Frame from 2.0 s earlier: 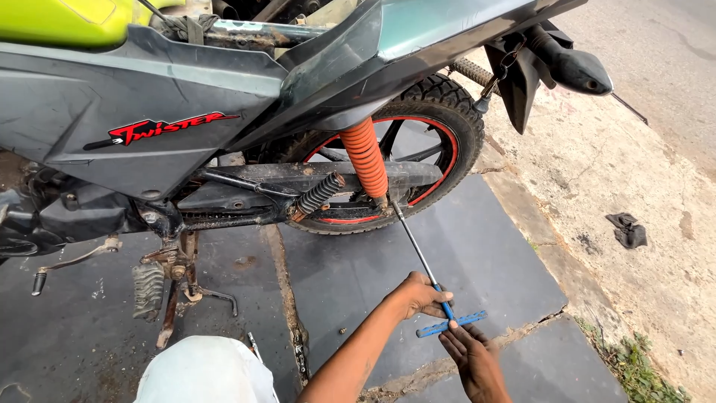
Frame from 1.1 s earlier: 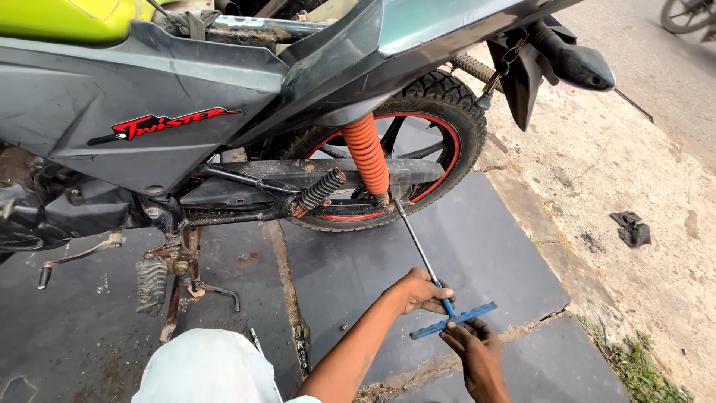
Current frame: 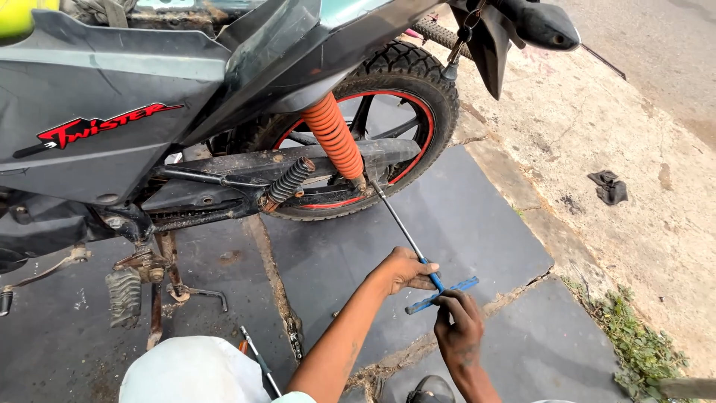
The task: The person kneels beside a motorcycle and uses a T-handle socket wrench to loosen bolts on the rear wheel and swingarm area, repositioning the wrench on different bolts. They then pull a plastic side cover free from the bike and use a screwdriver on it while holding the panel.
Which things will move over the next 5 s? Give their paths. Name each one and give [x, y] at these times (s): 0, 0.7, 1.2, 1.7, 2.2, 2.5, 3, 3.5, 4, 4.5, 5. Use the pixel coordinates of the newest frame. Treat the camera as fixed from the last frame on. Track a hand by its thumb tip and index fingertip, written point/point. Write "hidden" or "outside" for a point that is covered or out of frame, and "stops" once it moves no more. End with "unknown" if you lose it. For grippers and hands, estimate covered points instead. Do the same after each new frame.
left hand: [436, 266]/[433, 269] [440, 263]/[437, 263] [440, 267]/[435, 267] [432, 268]/[432, 264] [435, 272]/[432, 267] [436, 269]/[433, 262] [438, 267]/[436, 266] [441, 263]/[439, 260] [441, 263]/[437, 261] [442, 262]/[435, 264] [428, 251]/[427, 243]
right hand: [446, 303]/[445, 295] [450, 302]/[451, 296] [445, 302]/[446, 297] [465, 297]/[450, 300] [452, 303]/[457, 302] [447, 304]/[459, 297] [459, 296]/[463, 291] [456, 295]/[464, 286] [449, 296]/[452, 290] stops

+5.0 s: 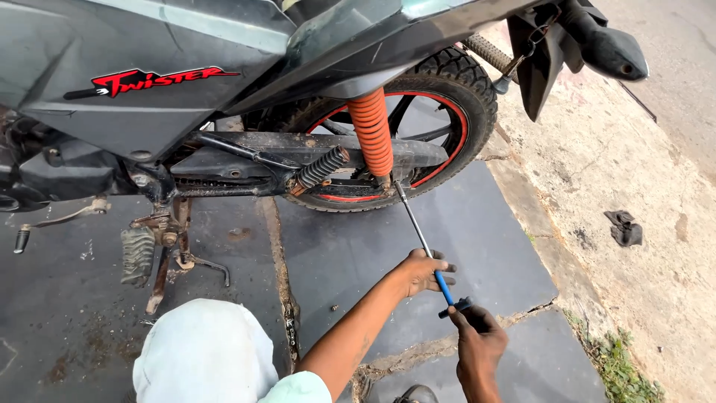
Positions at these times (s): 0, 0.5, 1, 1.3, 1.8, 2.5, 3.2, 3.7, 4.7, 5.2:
blue T-handle socket wrench: [426, 246] [424, 248] [413, 253] [413, 255] [409, 276] [354, 323] [365, 325] [391, 320] stops
dark plastic chain cover: [321, 151] [321, 151] [321, 151] [321, 151] [321, 151] [321, 151] [321, 151] [321, 151] [341, 163] [343, 161]
small metal bolt: hidden hidden hidden hidden [403, 208] [311, 270] [329, 311] [333, 317] [343, 332] [343, 332]
left hand: [442, 263]/[441, 254] [400, 190]/[403, 187] [400, 180]/[397, 187] [401, 184]/[401, 187] [404, 206]/[403, 211] [317, 271]/[309, 268] [318, 303]/[323, 306] [334, 256]/[332, 244] [236, 170]/[210, 144] [228, 172]/[224, 147]
right hand: [453, 310]/[460, 303] [437, 312]/[434, 306] [424, 322]/[413, 311] [421, 329]/[415, 297] [405, 351]/[409, 303] [354, 402]/[350, 363] [361, 369]/[364, 353] [336, 349]/[339, 330] [437, 168]/[439, 172] [427, 158]/[423, 176]

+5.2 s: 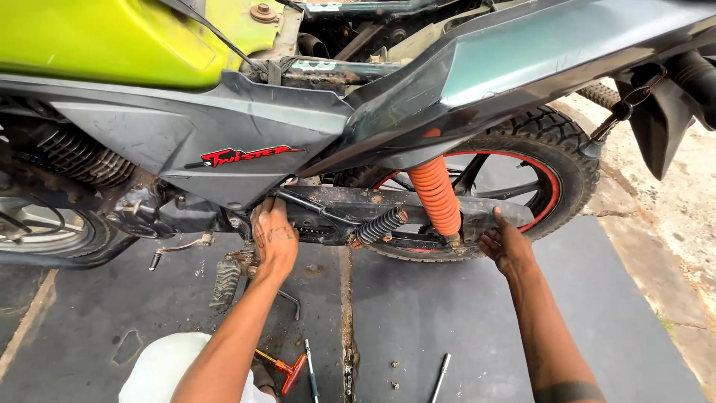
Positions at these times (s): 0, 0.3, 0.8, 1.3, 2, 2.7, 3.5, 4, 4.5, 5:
dark plastic chain cover: [403, 208] [408, 203] [422, 204] [437, 198] [439, 197] [435, 199] [432, 192] [445, 183] [465, 178] [467, 178]
left hand: [284, 222]/[283, 199] [293, 223]/[281, 201] [294, 213]/[278, 204] [309, 214]/[293, 192] [376, 219]/[318, 185] [377, 243]/[342, 173] [380, 244]/[344, 162] [386, 245]/[344, 159] [381, 229]/[346, 166] [382, 219]/[339, 164]
right hand: [497, 210]/[495, 227] [508, 200]/[501, 218] [516, 201]/[511, 211] [543, 200]/[527, 210] [540, 198]/[530, 202] [514, 204]/[531, 200] [477, 203]/[466, 177] [488, 193]/[479, 169] [497, 178]/[487, 161] [496, 184]/[486, 163]

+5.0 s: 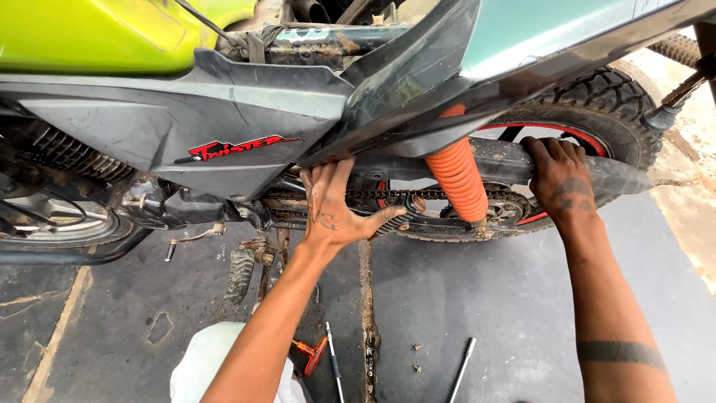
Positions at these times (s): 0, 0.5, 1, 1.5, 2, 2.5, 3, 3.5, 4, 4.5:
left hand: [403, 214]/[352, 152] [359, 163]/[353, 159] [372, 153]/[360, 142] [384, 148]/[370, 130] [389, 147]/[380, 135] [392, 147]/[383, 141] [390, 143]/[375, 124] [402, 149]/[388, 132] [400, 159]/[388, 142] [402, 158]/[392, 142]
right hand: [538, 164]/[527, 139] [543, 165]/[523, 143] [548, 163]/[528, 143] [550, 163]/[531, 142] [547, 163]/[528, 143] [521, 177]/[519, 138] [481, 183]/[487, 130] [497, 186]/[499, 130] [495, 183]/[498, 128] [489, 171]/[504, 133]

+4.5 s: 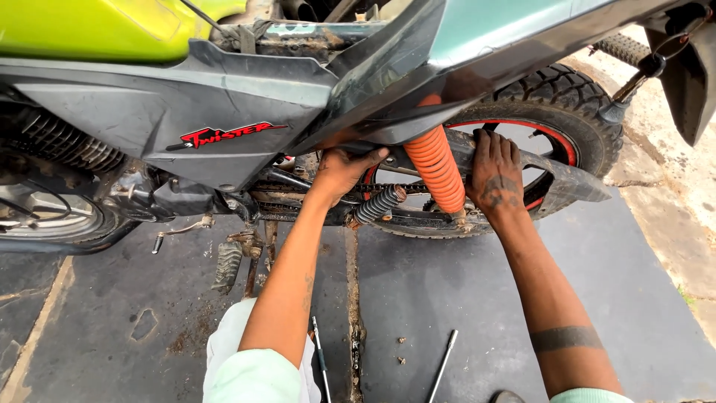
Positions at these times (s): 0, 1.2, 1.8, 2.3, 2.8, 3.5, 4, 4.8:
dark plastic chain cover: [475, 153] [489, 158] [496, 159] [498, 158] [495, 165] [577, 188] [572, 213] [325, 280]
left hand: [385, 152]/[375, 138] [405, 156]/[381, 133] [406, 158]/[399, 148] [406, 161]/[404, 153] [411, 164]/[391, 142] [412, 157]/[404, 144] [397, 164]/[390, 163] [268, 305]/[278, 211]
right hand: [468, 166]/[482, 130] [481, 176]/[490, 132] [468, 169]/[483, 131] [469, 164]/[477, 127] [470, 173]/[482, 135] [570, 198]/[590, 159] [561, 231]/[570, 190] [320, 283]/[327, 257]

